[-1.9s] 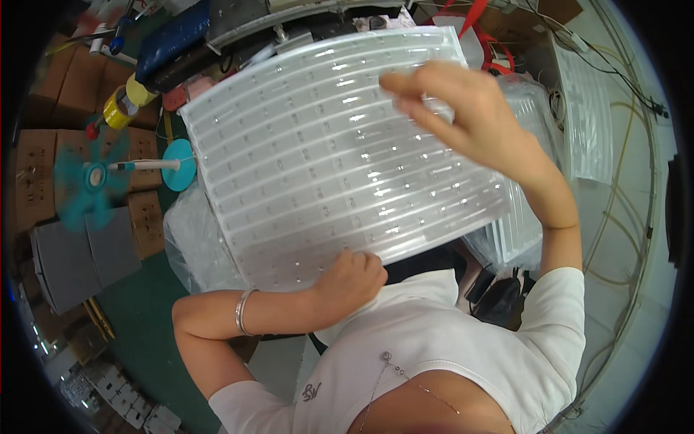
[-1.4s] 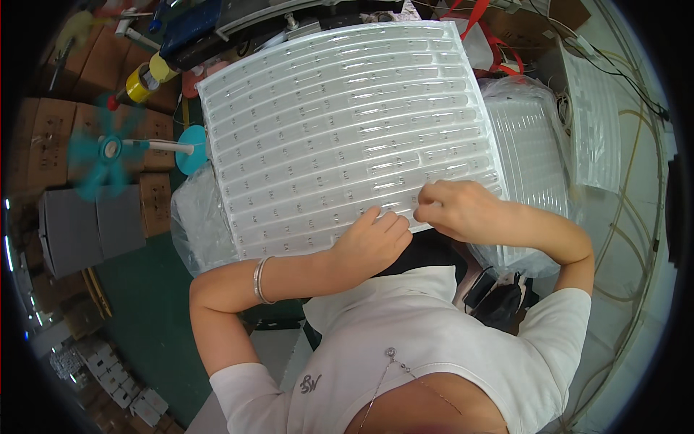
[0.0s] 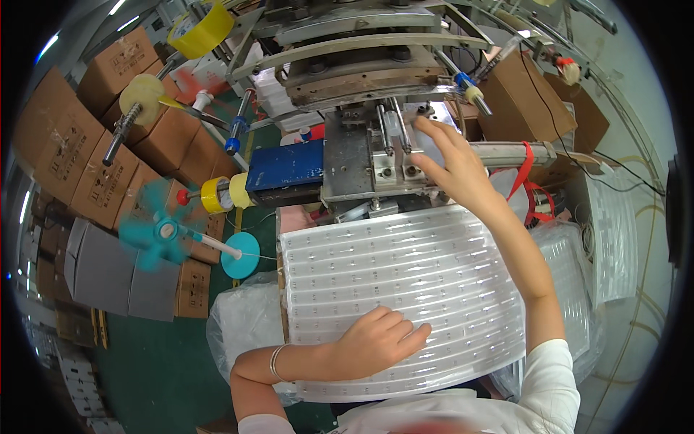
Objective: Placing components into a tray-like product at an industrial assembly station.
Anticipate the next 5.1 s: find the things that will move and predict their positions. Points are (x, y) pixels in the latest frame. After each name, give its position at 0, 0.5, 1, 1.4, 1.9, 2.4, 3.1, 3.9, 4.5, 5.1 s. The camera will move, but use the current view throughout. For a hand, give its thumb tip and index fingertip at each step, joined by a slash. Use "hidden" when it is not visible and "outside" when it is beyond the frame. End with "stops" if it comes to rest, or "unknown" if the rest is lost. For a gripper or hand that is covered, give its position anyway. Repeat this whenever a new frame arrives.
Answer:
small clear plastic cap: hidden (405, 404) (368, 287) (346, 134) hidden hidden hidden hidden hidden hidden
small clear plastic cap: hidden hidden (502, 349) (448, 221) (396, 120) (491, 192) hidden hidden hidden hidden
left hand: (413, 343)/(426, 327) (406, 398)/(418, 387) (371, 290)/(382, 279) (367, 195)/(361, 173) (401, 246)/(419, 228) (430, 373)/(443, 366) (464, 372)/(472, 368) (407, 146)/(395, 127) (384, 302)/(382, 287) (409, 387)/(413, 377)
right hand: (420, 156)/(421, 129) (487, 356)/(475, 347) (491, 354)/(491, 344) (455, 231)/(452, 223) (399, 139)/(396, 123) (489, 212)/(493, 183) (514, 346)/(513, 338) (469, 179)/(467, 158) (404, 139)/(407, 123) (516, 353)/(508, 349)

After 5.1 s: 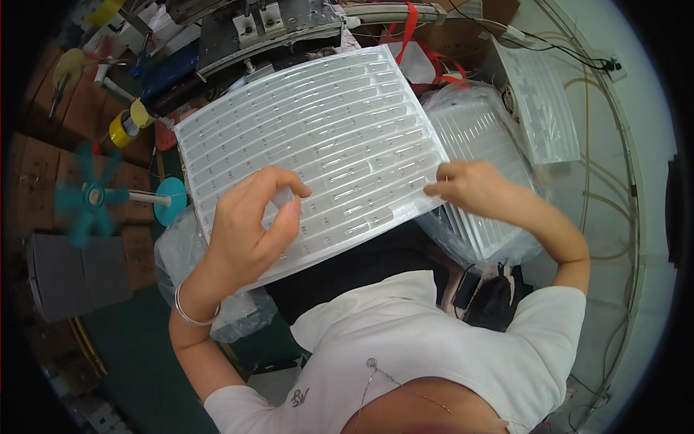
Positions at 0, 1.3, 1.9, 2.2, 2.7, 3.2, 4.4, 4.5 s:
left hand: (295, 204)/(295, 191) (291, 65)/(285, 47) (336, 184)/(333, 160) (398, 223)/(394, 215) (412, 217)/(427, 201) (380, 139)/(387, 113) (430, 165)/(447, 146) (439, 180)/(453, 162)
right hand: (444, 188)/(431, 183) (265, 3)/outside (413, 80)/(412, 61) (462, 129)/(458, 118) (475, 161)/(472, 152) (474, 167)/(473, 156) (595, 212)/(589, 211) (594, 202)/(591, 206)

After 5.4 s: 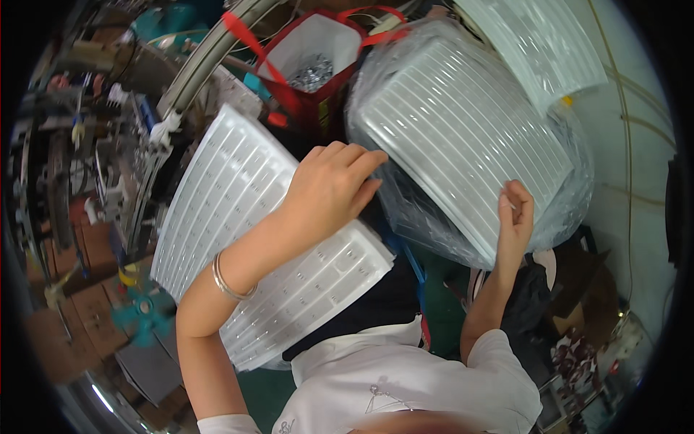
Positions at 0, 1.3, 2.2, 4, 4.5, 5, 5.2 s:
white ribbed plastic tray: (468, 141) (468, 142) (477, 149) (220, 291) (226, 277) (217, 280) (215, 279)
left hand: (369, 187)/(381, 159) (366, 107)/(346, 108) (384, 105)/(370, 103) (233, 356)/(232, 349) (238, 347)/(242, 345) (223, 336)/(229, 336) (220, 332)/(225, 333)
right hand: (504, 200)/(512, 186) (555, 184)/(562, 189) (569, 179)/(567, 178) (257, 91)/(260, 82) (299, 95)/(306, 81) (279, 115)/(275, 119) (271, 111)/(269, 113)

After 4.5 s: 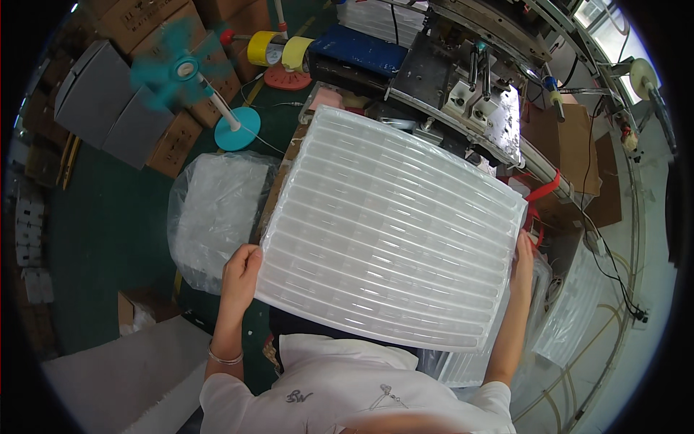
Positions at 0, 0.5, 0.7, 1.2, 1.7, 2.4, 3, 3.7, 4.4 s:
white ribbed plastic tray: (390, 228) (404, 227) (409, 226) (407, 232) (401, 233) (399, 230) (397, 230) (389, 230) (389, 230)
left hand: (258, 252)/(258, 254) (262, 226)/(264, 233) (265, 220)/(265, 227) (259, 232)/(261, 235) (271, 177)/(281, 172) (276, 168)/(284, 167) (276, 172)/(282, 169) (334, 124)/(337, 112) (338, 129)/(341, 119)
right hand: (521, 236)/(519, 228) (522, 238)/(508, 225) (525, 233)/(511, 221) (522, 228)/(509, 216) (512, 255)/(493, 245) (512, 258)/(494, 249) (510, 256)/(492, 250) (508, 236)/(509, 220) (447, 217)/(450, 201)

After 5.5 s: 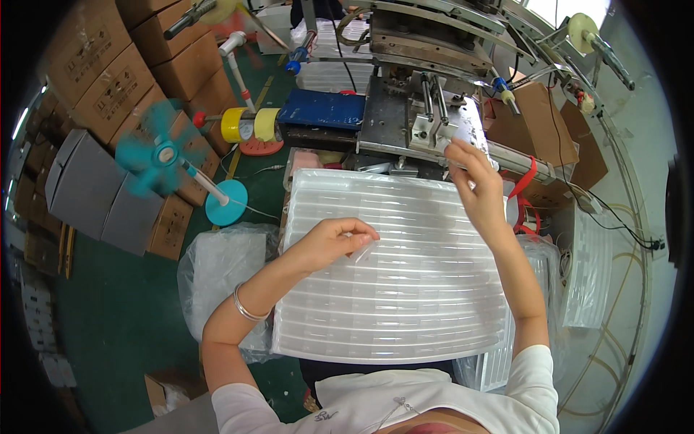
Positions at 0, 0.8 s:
small clear plastic cap: (362, 250) (377, 253)
left hand: (369, 241)/(376, 237) (382, 270)/(384, 249)
right hand: (451, 169)/(448, 153) (436, 171)/(439, 149)

